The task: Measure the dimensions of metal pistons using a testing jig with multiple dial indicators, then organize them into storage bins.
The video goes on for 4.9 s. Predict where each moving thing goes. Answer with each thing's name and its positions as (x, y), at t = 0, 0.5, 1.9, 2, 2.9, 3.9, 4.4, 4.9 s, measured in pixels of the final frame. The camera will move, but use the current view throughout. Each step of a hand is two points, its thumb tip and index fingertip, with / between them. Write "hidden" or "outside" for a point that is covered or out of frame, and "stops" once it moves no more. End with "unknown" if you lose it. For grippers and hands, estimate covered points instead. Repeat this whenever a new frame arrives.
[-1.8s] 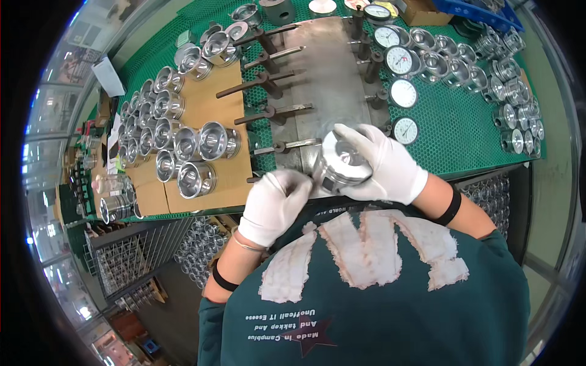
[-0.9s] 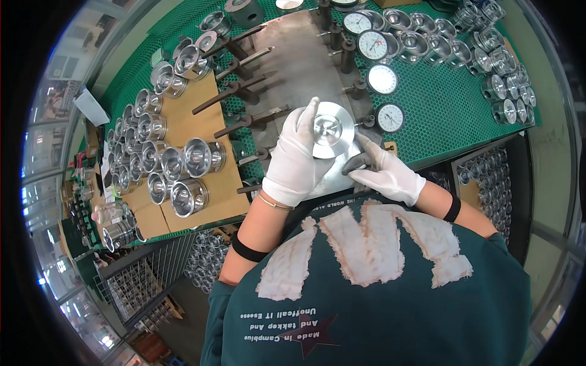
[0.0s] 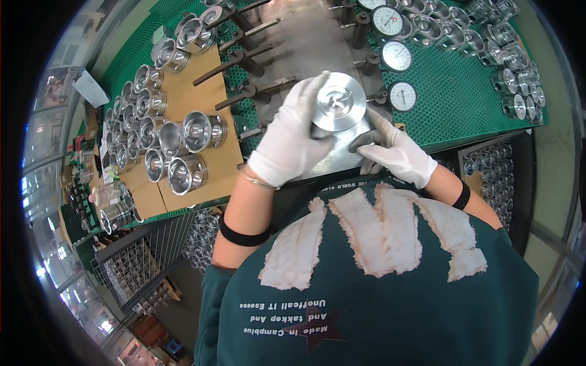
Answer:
aluminium piston: (337, 102) (337, 106) (482, 73) (480, 73) (485, 67) stops
aluminium piston: (187, 174) (187, 174) (183, 165) (186, 173) (329, 139) (337, 106) (340, 104) (468, 74)
left hand: (330, 134)/(326, 72) (337, 134)/(330, 74) (189, 161)/(166, 148) (193, 176)/(176, 169) (306, 181)/(307, 161) (345, 133)/(323, 71) (344, 130)/(325, 74) (212, 135)/(198, 122)
right hand: (360, 151)/(360, 114) (359, 158)/(360, 119) (485, 77)/(485, 72) (484, 73)/(479, 72) (339, 176)/(324, 95) (360, 156)/(359, 115) (359, 158)/(360, 116) (476, 75)/(471, 69)

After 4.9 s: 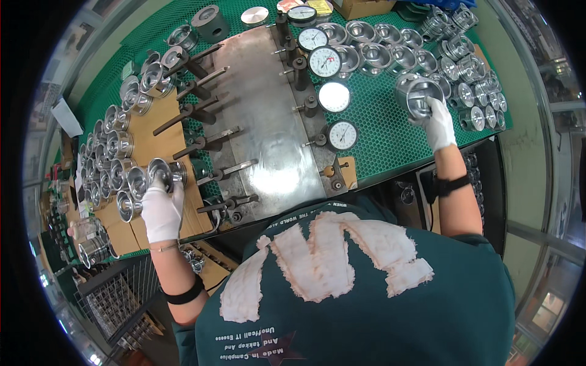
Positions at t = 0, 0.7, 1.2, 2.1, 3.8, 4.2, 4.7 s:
aluminium piston: (421, 97) (412, 87) stops
aluminium piston: (166, 175) (174, 214) (283, 172) (286, 147) (386, 87) stops
aluminium piston: (138, 182) (138, 182) (138, 182) (138, 182) (187, 182) (283, 173) (286, 151)
left hand: (175, 178)/(162, 166) (155, 217)/(154, 212) (271, 197)/(260, 154) (293, 172)/(269, 116) (173, 210)/(174, 193) (244, 213)/(247, 191) (293, 174)/(270, 120)
right hand: (428, 98)/(424, 92) (381, 97)/(374, 77) (293, 189)/(270, 146) (307, 194)/(309, 154) (298, 170)/(282, 134) (298, 197)/(272, 144) (307, 193)/(310, 157)

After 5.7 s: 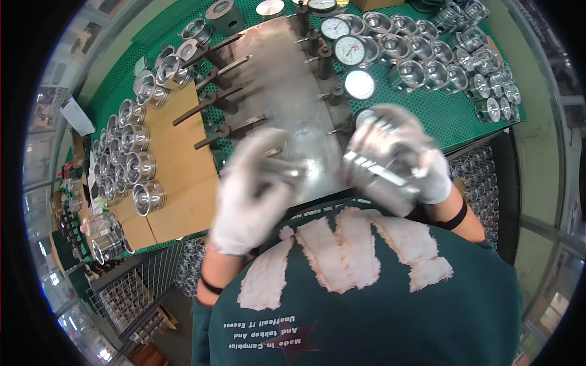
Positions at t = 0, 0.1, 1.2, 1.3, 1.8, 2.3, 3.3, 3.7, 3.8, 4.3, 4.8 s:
aluminium piston: (386, 167) (430, 134) (386, 77) stops
aluminium piston: (148, 198) (148, 198) (309, 171) (311, 168) (312, 143) (310, 137) (312, 140) (312, 137) (312, 136) (312, 158) (319, 160)
left hand: (268, 179)/(265, 142) (217, 161)/(203, 127) (282, 203)/(289, 183) (290, 199)/(291, 178) (318, 166)/(301, 113) (319, 161)/(296, 105) (321, 162)/(297, 108) (321, 160)/(296, 105) (321, 160)/(295, 105) (305, 169)/(301, 125) (283, 184)/(291, 130)
right hand: (386, 154)/(374, 114) (415, 138)/(412, 104) (319, 206)/(306, 119) (323, 192)/(304, 123) (337, 179)/(333, 141) (334, 181)/(333, 142) (337, 181)/(333, 146) (335, 181)/(333, 143) (334, 182)/(332, 142) (344, 175)/(335, 149) (323, 195)/(306, 124)

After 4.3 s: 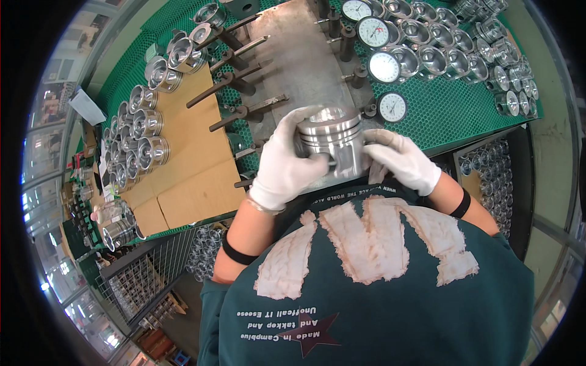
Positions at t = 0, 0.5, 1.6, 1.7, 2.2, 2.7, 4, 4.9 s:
aluminium piston: (331, 142) (339, 145) (330, 119) (331, 119) (330, 117) (450, 114) hidden hidden
left hand: (325, 153)/(321, 108) (302, 168)/(312, 112) (341, 143)/(312, 86) (341, 143)/(312, 88) (336, 139)/(312, 86) (341, 145)/(343, 108) (295, 276)/(290, 266) (272, 308)/(276, 307)
right hand: (365, 160)/(355, 133) (343, 179)/(327, 106) (353, 165)/(354, 127) (352, 166)/(354, 127) (350, 166)/(352, 126) (466, 117)/(452, 88) (501, 71)/(505, 39) (218, 236)/(215, 227)

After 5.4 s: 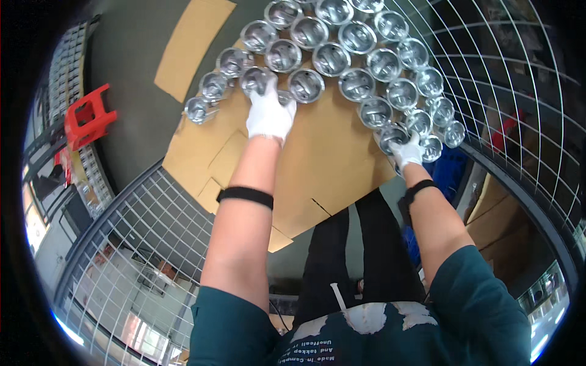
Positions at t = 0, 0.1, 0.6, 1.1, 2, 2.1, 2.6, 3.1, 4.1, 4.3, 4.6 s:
bunch of aluminium pistons: (407, 139) (393, 139) (397, 146) (394, 147) outside (480, 364) (499, 323) (499, 329) stops
bunch of aluminium pistons: (280, 81) (263, 83) (269, 81) (256, 99) (360, 351) outside (505, 354) (543, 313) hidden hidden hidden
bunch of aluminium pistons: hidden hidden hidden hidden hidden hidden hidden hidden (217, 77) (217, 77) (198, 104)
left hand: (292, 102)/(270, 79) (285, 93)/(260, 70) (277, 80)/(259, 79) (253, 98)/(247, 79) (360, 346)/(368, 326) outside/(394, 352) (507, 346)/(516, 338) (541, 297)/(548, 285) (245, 219)/(240, 204) (241, 201)/(237, 188) (212, 112)/(196, 103)
right hand: (389, 143)/(414, 129) (375, 143)/(403, 130) (387, 149)/(406, 137) (386, 158)/(400, 144) outside outside/(483, 359) (500, 324)/(503, 319) (484, 356)/(496, 354) (376, 96)/(386, 78) (365, 79)/(382, 75) (366, 100)/(384, 82)

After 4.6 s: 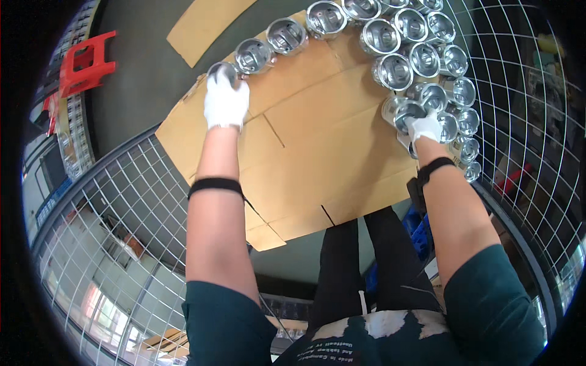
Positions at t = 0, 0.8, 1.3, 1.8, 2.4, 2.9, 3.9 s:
bunch of aluminium pistons: (421, 117) (413, 153) (408, 153) (410, 166) (441, 362) outside outside
bunch of aluminium pistons: (236, 68) (281, 76) (319, 41) (303, 210) (319, 365) outside hidden
left hand: (243, 83)/(225, 67) (266, 79)/(254, 62) (317, 49)/(301, 31) (283, 207)/(283, 186) (299, 335)/(307, 316) outside unknown
right hand: (408, 120)/(426, 108) (402, 175)/(407, 150) (398, 173)/(401, 153) (409, 172)/(405, 161) (428, 361)/(442, 358) outside outside

